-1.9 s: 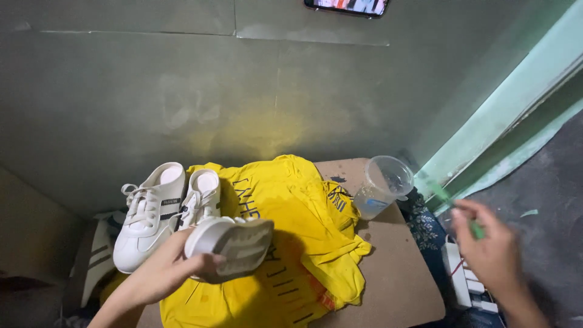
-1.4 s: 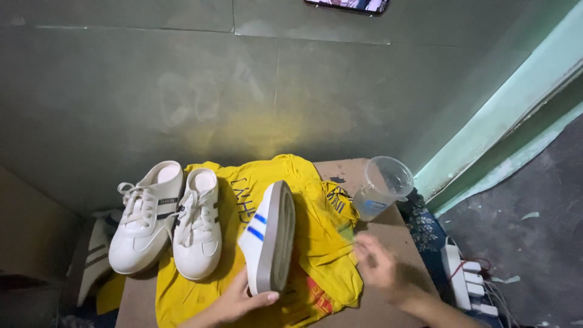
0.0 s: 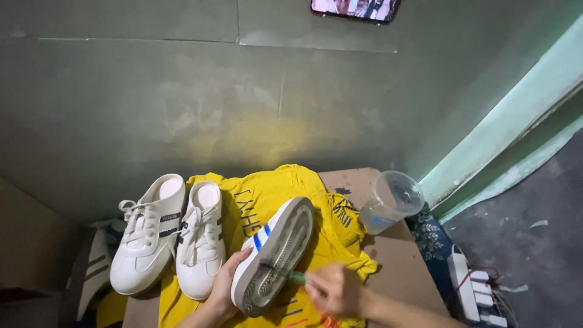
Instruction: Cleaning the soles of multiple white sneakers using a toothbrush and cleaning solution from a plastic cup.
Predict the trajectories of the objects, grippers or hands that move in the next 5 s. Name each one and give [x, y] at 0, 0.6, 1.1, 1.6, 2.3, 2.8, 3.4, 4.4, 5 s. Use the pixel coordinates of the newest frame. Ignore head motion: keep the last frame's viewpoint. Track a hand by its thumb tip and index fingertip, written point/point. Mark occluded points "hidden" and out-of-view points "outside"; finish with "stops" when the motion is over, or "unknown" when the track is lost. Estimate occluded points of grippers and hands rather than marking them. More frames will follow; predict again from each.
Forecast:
green and black toothbrush: [297, 277] [293, 282] [298, 274] [312, 247] [298, 277] [303, 263] [348, 223] [397, 194] [440, 214]
right hand: [310, 285]/[311, 288] [306, 288]/[308, 294] [308, 282]/[314, 294] [318, 256]/[318, 264] [308, 284]/[309, 291] [310, 272]/[319, 285] [355, 243]/[352, 219] [409, 196]/[419, 196] [454, 235]/[449, 221]

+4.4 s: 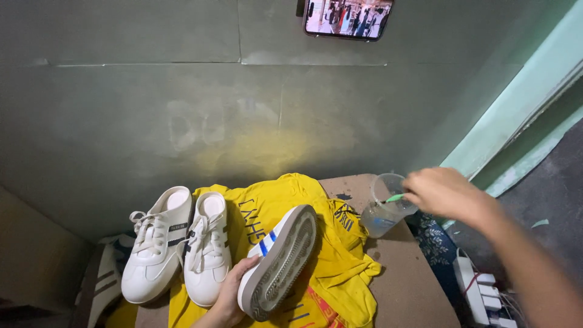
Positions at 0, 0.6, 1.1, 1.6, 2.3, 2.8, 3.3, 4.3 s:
green and black toothbrush: [395, 198] [438, 216] [340, 252] [324, 250] [324, 247] [327, 235] [319, 259] [323, 252]
left hand: [257, 257]/[270, 258] [257, 258]/[271, 264] [256, 259]/[271, 261] [252, 262]/[266, 266] [253, 264]/[268, 268] [252, 265]/[263, 267] [252, 265]/[261, 268] [256, 261]/[273, 261]
right hand: [407, 199]/[417, 199] [453, 235]/[447, 222] [354, 264]/[347, 260] [331, 255]/[330, 260] [329, 257]/[328, 262] [333, 246]/[332, 251] [327, 262]/[327, 269] [332, 264]/[330, 259]

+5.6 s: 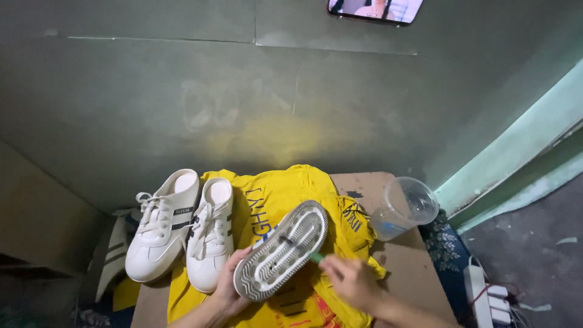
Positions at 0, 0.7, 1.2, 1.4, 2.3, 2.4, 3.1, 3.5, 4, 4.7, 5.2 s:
green and black toothbrush: [316, 257] [452, 209] [408, 214] [393, 216] [454, 228] [482, 228] [321, 234] [311, 257] [329, 226] [317, 251] [323, 234]
left hand: [251, 250]/[270, 248] [254, 253]/[273, 255] [257, 257]/[274, 255] [257, 256]/[274, 255] [254, 253]/[272, 253] [255, 253]/[271, 253] [251, 244]/[270, 242] [246, 245]/[253, 240] [249, 244]/[269, 249] stops
right hand: [324, 267]/[320, 269] [465, 226]/[471, 217] [400, 213]/[410, 215] [406, 218]/[406, 215] [471, 252]/[471, 234] [493, 258]/[495, 242] [326, 249]/[317, 230] [322, 270]/[311, 253] [337, 243]/[334, 225] [326, 265]/[315, 249] [331, 247]/[323, 230]

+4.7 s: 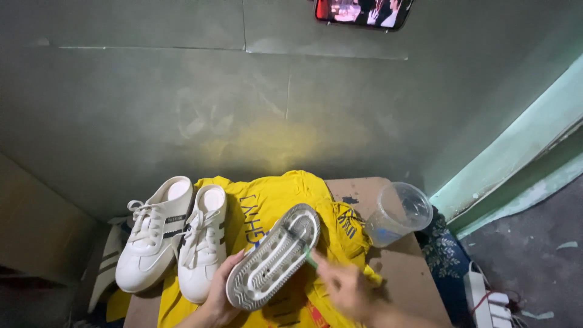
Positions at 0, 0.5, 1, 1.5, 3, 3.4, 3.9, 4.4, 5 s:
white sneaker with blue stripes: [273, 256] [273, 255] [273, 254] [274, 259] [279, 251] [282, 251] [292, 257] [282, 248] [281, 249]
green and black toothbrush: [312, 259] [318, 242] [318, 240] [312, 252] [307, 267] [310, 263] [300, 283] [295, 288] [335, 236]
left hand: [243, 252]/[263, 257] [243, 254]/[259, 256] [244, 254]/[260, 255] [249, 263]/[269, 272] [267, 282]/[261, 289] [273, 322]/[276, 288] [268, 327]/[273, 292] [266, 305]/[268, 284] [261, 310]/[261, 288]
right hand: [320, 274]/[309, 256] [325, 254]/[318, 237] [323, 254]/[316, 237] [321, 261]/[310, 252] [323, 278]/[312, 265] [332, 277]/[317, 264] [318, 298]/[306, 281] [316, 301]/[300, 284] [349, 254]/[340, 238]

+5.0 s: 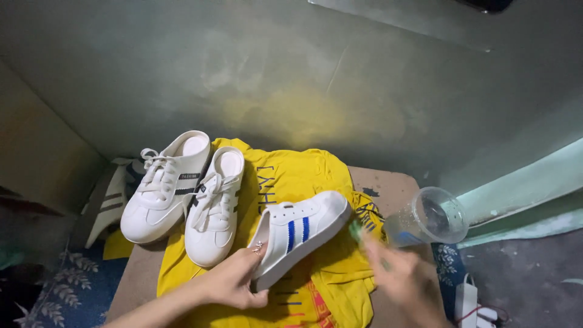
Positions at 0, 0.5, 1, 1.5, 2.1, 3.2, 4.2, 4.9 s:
green and black toothbrush: [356, 231] [362, 224] [405, 245] [434, 230] [454, 223] [470, 256] [561, 293] [303, 269]
left hand: [268, 292]/[271, 270] [271, 289]/[273, 266] [276, 290]/[284, 247] [277, 294]/[280, 242] [276, 295]/[278, 248] [284, 295]/[279, 246] [281, 293]/[280, 247] [278, 285]/[282, 240]
right hand: [367, 253]/[361, 235] [371, 244]/[369, 225] [423, 273]/[422, 254] [443, 228]/[451, 227] [471, 233]/[467, 217] [478, 293]/[482, 276] [548, 316]/[553, 293] [316, 281]/[312, 281]

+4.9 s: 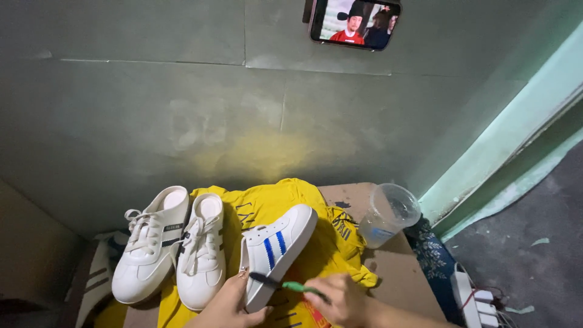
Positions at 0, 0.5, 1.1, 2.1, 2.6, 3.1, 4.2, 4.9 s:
white sneaker with blue stripes: [276, 251] [275, 251] [274, 249] [277, 249] [276, 248] [279, 252] [283, 259] [266, 257]
green and black toothbrush: [293, 286] [308, 257] [303, 269] [322, 243] [297, 289] [329, 238] [327, 247] [318, 246]
left hand: [274, 307]/[270, 265] [273, 306]/[269, 270] [270, 299]/[269, 274] [270, 305]/[272, 266] [266, 303]/[266, 276] [273, 308]/[274, 271] [281, 250]/[292, 230] [285, 273]/[293, 275]
right hand: [307, 293]/[304, 296] [316, 271]/[313, 277] [313, 278]/[313, 286] [329, 257]/[329, 269] [308, 302]/[314, 310] [336, 253]/[336, 265] [334, 260]/[334, 273] [327, 261]/[329, 271]

